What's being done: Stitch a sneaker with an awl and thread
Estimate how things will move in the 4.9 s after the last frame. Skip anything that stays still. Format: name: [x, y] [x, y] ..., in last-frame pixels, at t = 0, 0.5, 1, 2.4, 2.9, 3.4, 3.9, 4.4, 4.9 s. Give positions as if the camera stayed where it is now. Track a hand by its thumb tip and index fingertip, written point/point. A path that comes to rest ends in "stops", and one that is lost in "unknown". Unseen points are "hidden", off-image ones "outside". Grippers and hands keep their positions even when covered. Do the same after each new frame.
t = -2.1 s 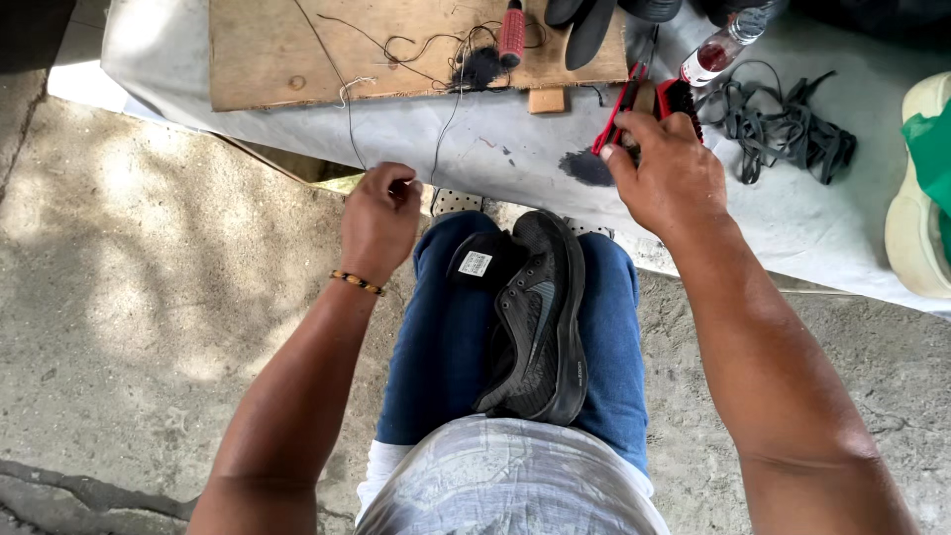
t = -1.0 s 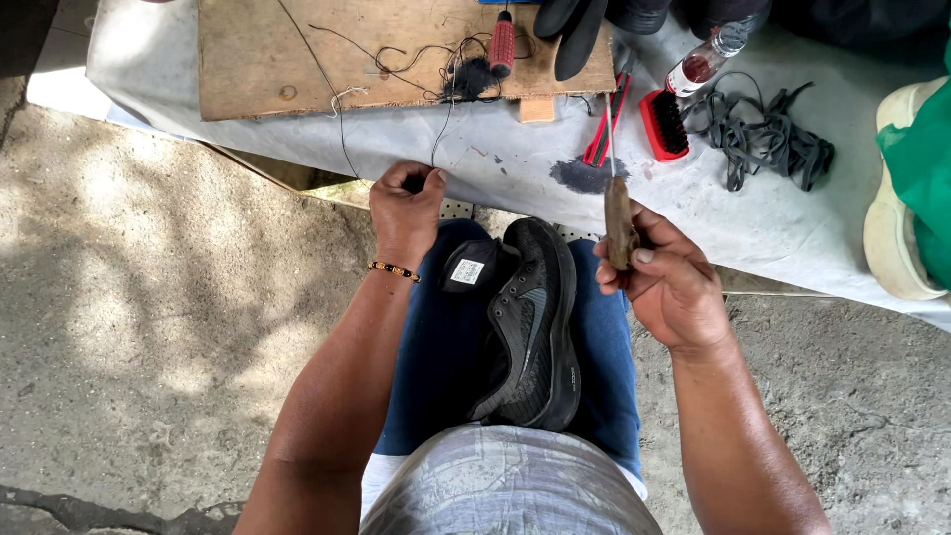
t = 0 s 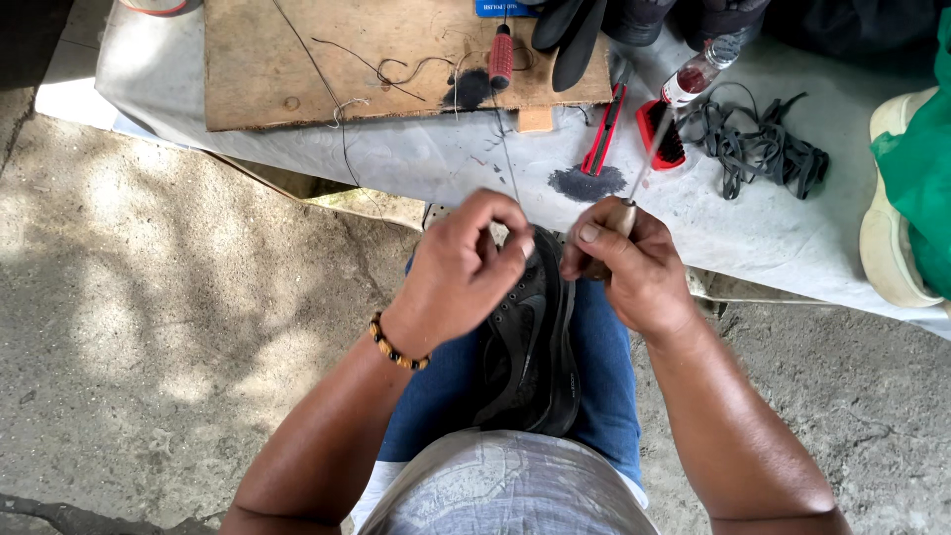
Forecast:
black sneaker: [530, 336] [530, 336] [530, 336] [530, 336] [530, 336] [530, 336] [544, 330] [539, 329] [549, 329]
wooden-handled awl: [629, 211] [588, 240] [591, 285] [610, 281] [636, 265] [661, 255] [593, 290] [602, 322] [616, 320]
black thread: [510, 171] [537, 188] [530, 192] [569, 303] hidden hidden hidden hidden hidden
left hand: [513, 243]/[516, 230] [427, 205]/[432, 190] [494, 267]/[496, 232] [554, 308]/[566, 260] [522, 262]/[530, 214] [376, 210]/[386, 169] [535, 366]/[526, 366] [548, 351]/[547, 325] [544, 305]/[556, 298]
right hand: [587, 237]/[572, 233] [556, 264]/[549, 257] [558, 312]/[554, 311] [572, 306]/[571, 306] [587, 285]/[587, 290] [621, 272]/[622, 279] [591, 301]/[576, 294] [602, 332]/[586, 304] [615, 326]/[592, 290]

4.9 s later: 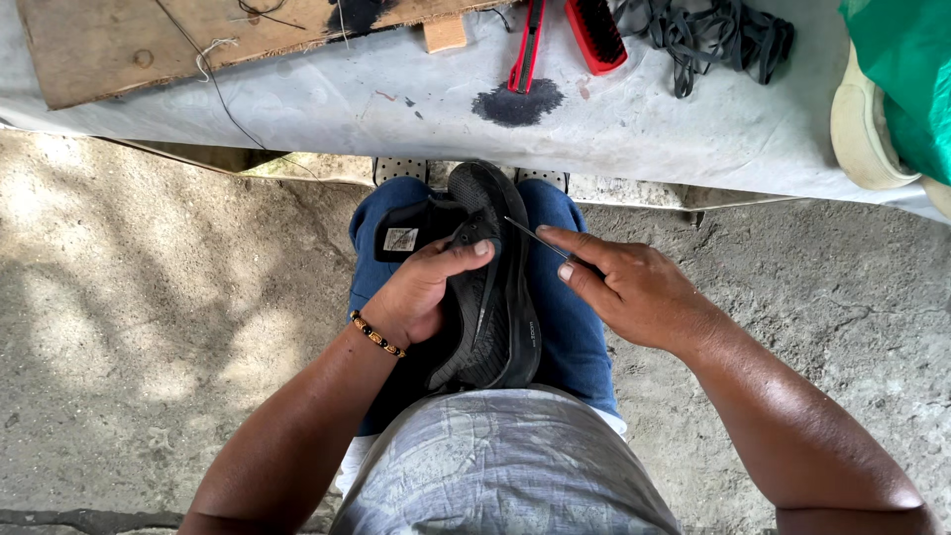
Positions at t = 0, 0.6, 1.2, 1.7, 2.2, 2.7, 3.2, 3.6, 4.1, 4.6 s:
black sneaker: [487, 279] [489, 276] [486, 276] [488, 274] [486, 265] [484, 261] [472, 266] [472, 266] [472, 266] [482, 275]
wooden-handled awl: [568, 256] [573, 264] [574, 265] [564, 248] [537, 233] [531, 231] [555, 226] [537, 224] [554, 227] [542, 232]
black thread: hidden hidden hidden hidden hidden hidden hidden [511, 218] [441, 206] hidden
left hand: [489, 251]/[504, 241] [477, 295]/[482, 265] [477, 295]/[483, 262] [485, 296]/[491, 254] [485, 292]/[492, 256] [486, 287]/[491, 256] [501, 227]/[520, 238] [494, 218]/[509, 205] [398, 244]/[416, 227] [468, 260]/[490, 245]
right hand: [567, 262]/[540, 227] [576, 269]/[547, 240] [580, 269]/[552, 244] [587, 246]/[548, 234] [563, 226]/[529, 222] [553, 230]/[524, 228] [535, 234]/[495, 195] [550, 227]/[536, 222] [531, 231]/[522, 204] [519, 231]/[534, 236]

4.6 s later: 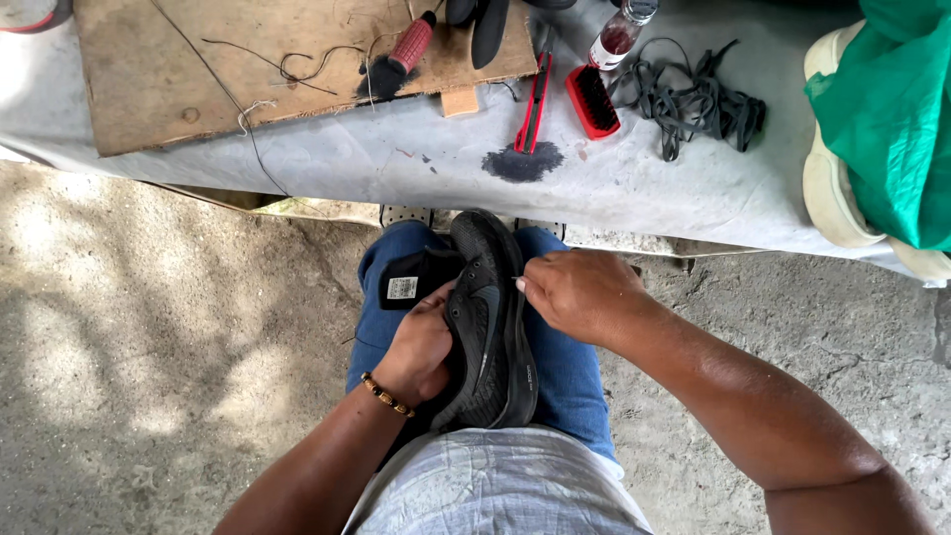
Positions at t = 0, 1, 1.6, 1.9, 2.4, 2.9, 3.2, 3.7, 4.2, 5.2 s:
wooden-handled awl: [544, 279] [549, 273] [565, 285] [589, 258] [570, 269] [544, 286] [546, 286] [536, 281] [532, 276] [627, 277]
black thread: hidden hidden [502, 296] [500, 271] [533, 281] hidden hidden hidden hidden hidden
left hand: [473, 304]/[494, 290] [443, 316]/[456, 316] [445, 260]/[480, 249] [440, 290]/[446, 279] [392, 307]/[409, 291] [469, 326]/[481, 328] [475, 331]/[485, 335] [480, 333]/[484, 340] [476, 297]/[496, 289] [480, 298]/[490, 293]
right hand: [522, 279]/[536, 283] [562, 270]/[548, 271] [522, 307]/[511, 306] [552, 263]/[548, 271] [560, 273]/[545, 274] [567, 297]/[543, 277] [575, 293]/[549, 280] [558, 271]/[535, 273] [538, 271]/[526, 265] [667, 217]/[640, 230]

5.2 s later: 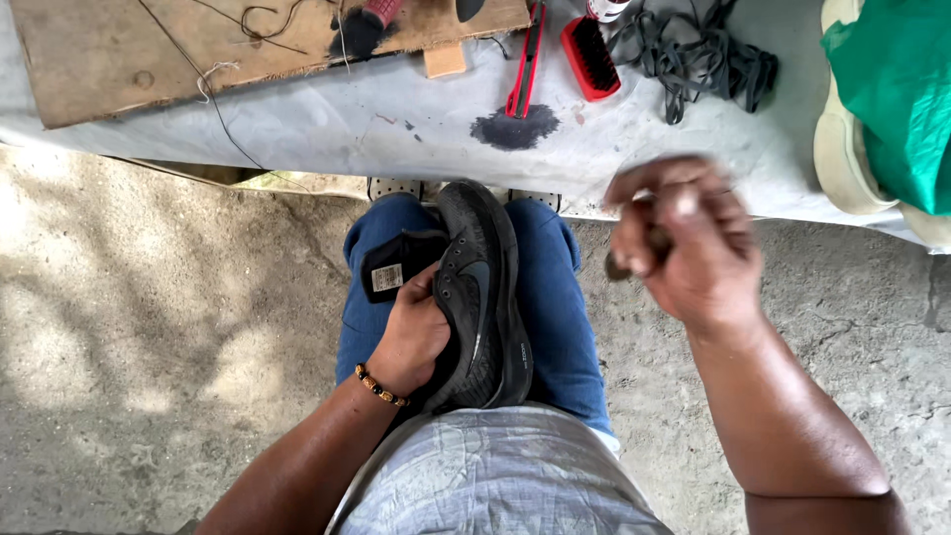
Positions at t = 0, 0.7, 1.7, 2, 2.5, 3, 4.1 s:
black sneaker: [480, 296] [478, 299] [438, 271] [402, 268] [423, 303] [305, 140] [386, 182]
wooden-handled awl: [627, 256] [567, 258] [561, 241] [670, 159] [536, 92] [502, 326] [630, 256]
black thread: hidden [527, 255] [566, 205] [582, 184] hidden hidden [356, 306]
left hand: [471, 276]/[482, 271] [482, 323]/[484, 290] [428, 322]/[419, 314] [395, 323]/[405, 306] [392, 368]/[412, 325] [344, 149]/[326, 126] [352, 282]/[349, 271]
right hand: [672, 190]/[641, 204] [551, 260]/[548, 258] [523, 249]/[513, 177] [601, 153]/[589, 153] [482, 96]/[482, 125] [456, 321]/[447, 319] [616, 266]/[618, 251]

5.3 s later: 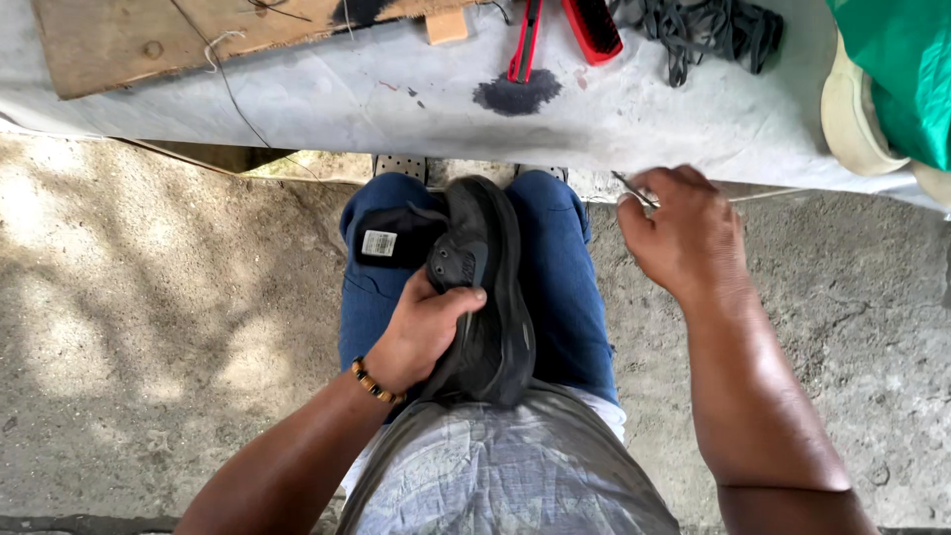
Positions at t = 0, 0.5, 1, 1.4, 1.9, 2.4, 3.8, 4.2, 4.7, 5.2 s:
wooden-handled awl: [642, 196] [563, 227] [580, 209] [561, 253] [560, 257] [546, 244] [548, 238] [544, 237] [530, 242] [542, 238]
black thread: [361, 285] [361, 285] hidden hidden hidden hidden hidden [420, 269] hidden hidden
left hand: [483, 294]/[478, 268] [490, 294]/[490, 260] [488, 275]/[490, 259] [490, 277]/[489, 259] [490, 275]/[490, 257] [487, 275]/[489, 256] [457, 262]/[460, 252] [395, 294]/[407, 291] [445, 299]/[456, 291] [426, 279]/[427, 259]
right hand: [626, 204]/[634, 188] [542, 227]/[536, 209] [578, 203]/[570, 179] [570, 266]/[543, 233] [573, 266]/[546, 242] [582, 257]/[544, 236] [564, 240]/[537, 231] [561, 238]/[540, 235] [535, 234]/[532, 237] [535, 218]/[537, 223]

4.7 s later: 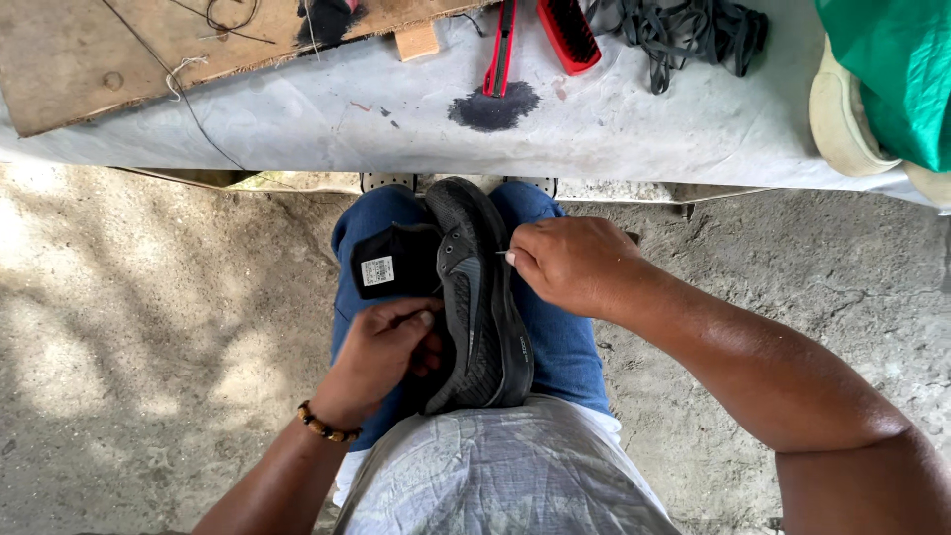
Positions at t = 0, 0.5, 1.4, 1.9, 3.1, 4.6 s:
left hand: [430, 316]/[443, 305] [407, 300]/[409, 277] [407, 322]/[406, 288] [391, 314]/[391, 301] [380, 340]/[361, 333] [453, 282]/[467, 279]
right hand: [518, 248]/[516, 249] [518, 231]/[521, 233] [516, 232]/[515, 238] [524, 220]/[512, 194] [527, 227]/[513, 199] [504, 247]/[504, 250]

